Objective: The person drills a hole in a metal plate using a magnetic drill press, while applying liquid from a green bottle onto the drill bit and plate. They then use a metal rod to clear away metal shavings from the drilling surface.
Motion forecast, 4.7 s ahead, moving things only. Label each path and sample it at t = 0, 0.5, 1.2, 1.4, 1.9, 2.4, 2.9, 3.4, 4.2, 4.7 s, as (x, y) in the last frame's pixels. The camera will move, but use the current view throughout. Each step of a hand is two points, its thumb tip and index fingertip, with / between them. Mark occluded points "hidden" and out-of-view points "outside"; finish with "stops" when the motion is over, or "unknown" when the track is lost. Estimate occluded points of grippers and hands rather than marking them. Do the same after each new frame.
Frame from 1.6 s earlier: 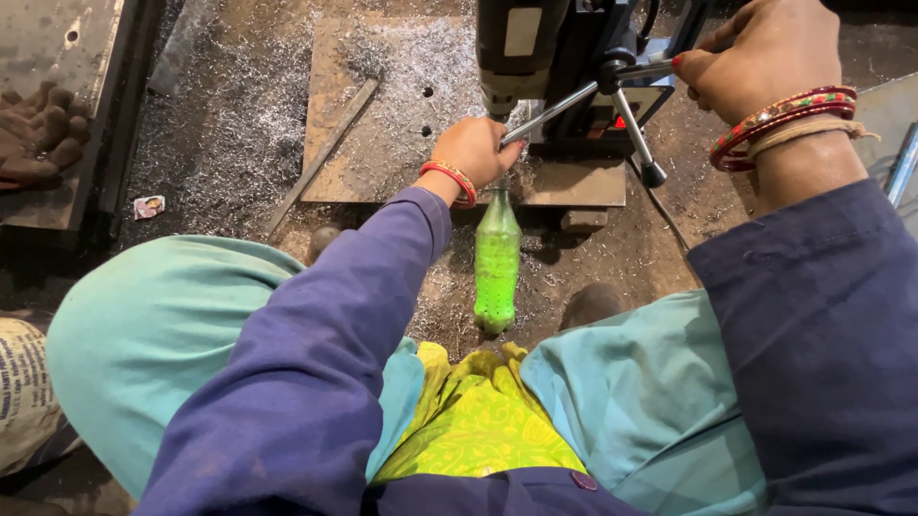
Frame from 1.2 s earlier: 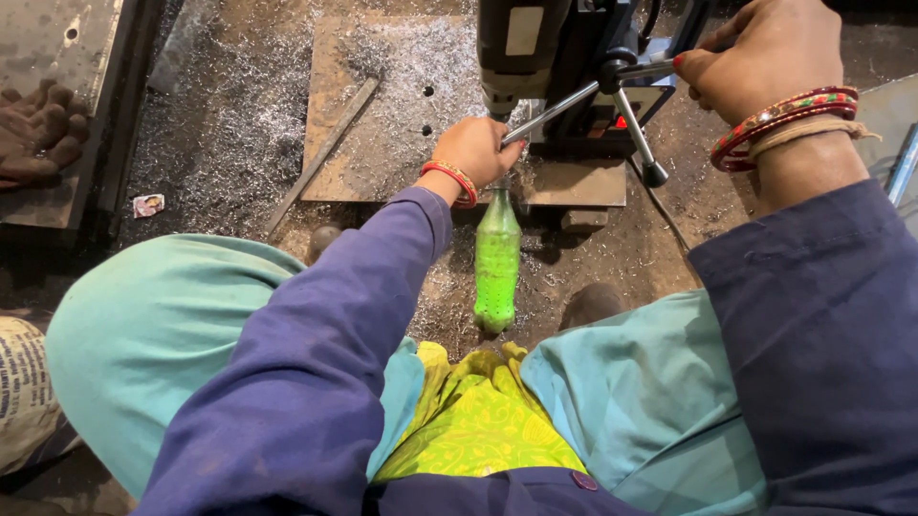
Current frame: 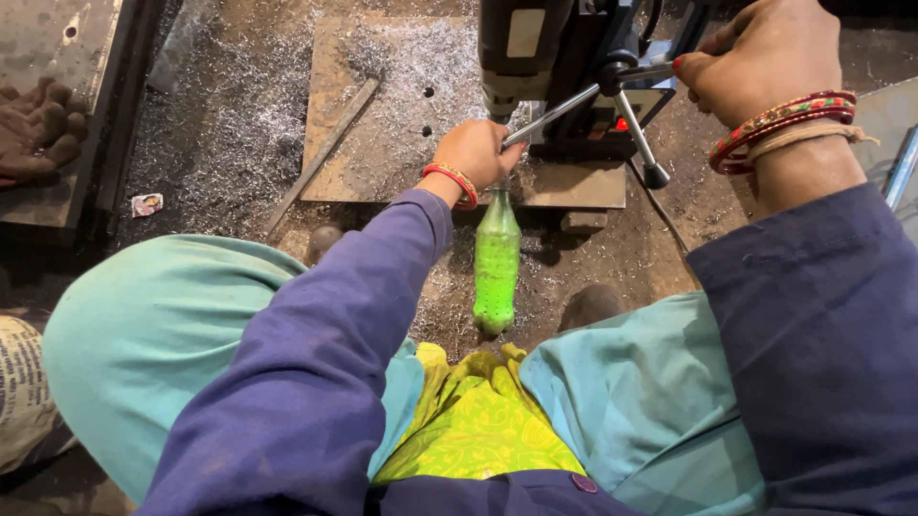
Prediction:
green plastic bottle: (496, 264) (496, 264) (496, 264) (496, 264) (496, 264) (496, 264) (496, 264) (498, 259) (510, 256) (514, 255)
left hand: (519, 149)/(504, 152) (520, 150)/(506, 151) (520, 150)/(507, 150) (521, 150)/(508, 149) (521, 150)/(508, 149) (521, 150)/(512, 147) (517, 236)/(453, 223) (518, 274)/(479, 270) (526, 258)/(492, 260) (532, 254)/(499, 259)

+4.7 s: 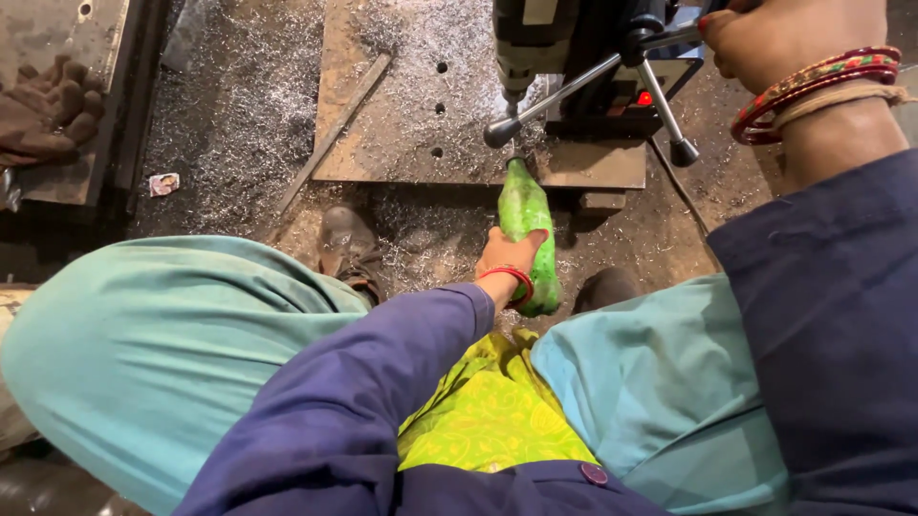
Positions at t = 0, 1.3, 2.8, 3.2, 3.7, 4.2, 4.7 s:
green plastic bottle: (526, 234) (495, 233) (488, 243) stops
left hand: (545, 233)/(510, 238) (519, 255)/(475, 250) (529, 125)/(508, 125) stops
right hand: (706, 14)/(732, 34) (703, 9)/(732, 21) (701, 7)/(727, 14) (706, 7)/(730, 14) (703, 9)/(729, 11) (703, 8)/(725, 16) (703, 10)/(732, 10)

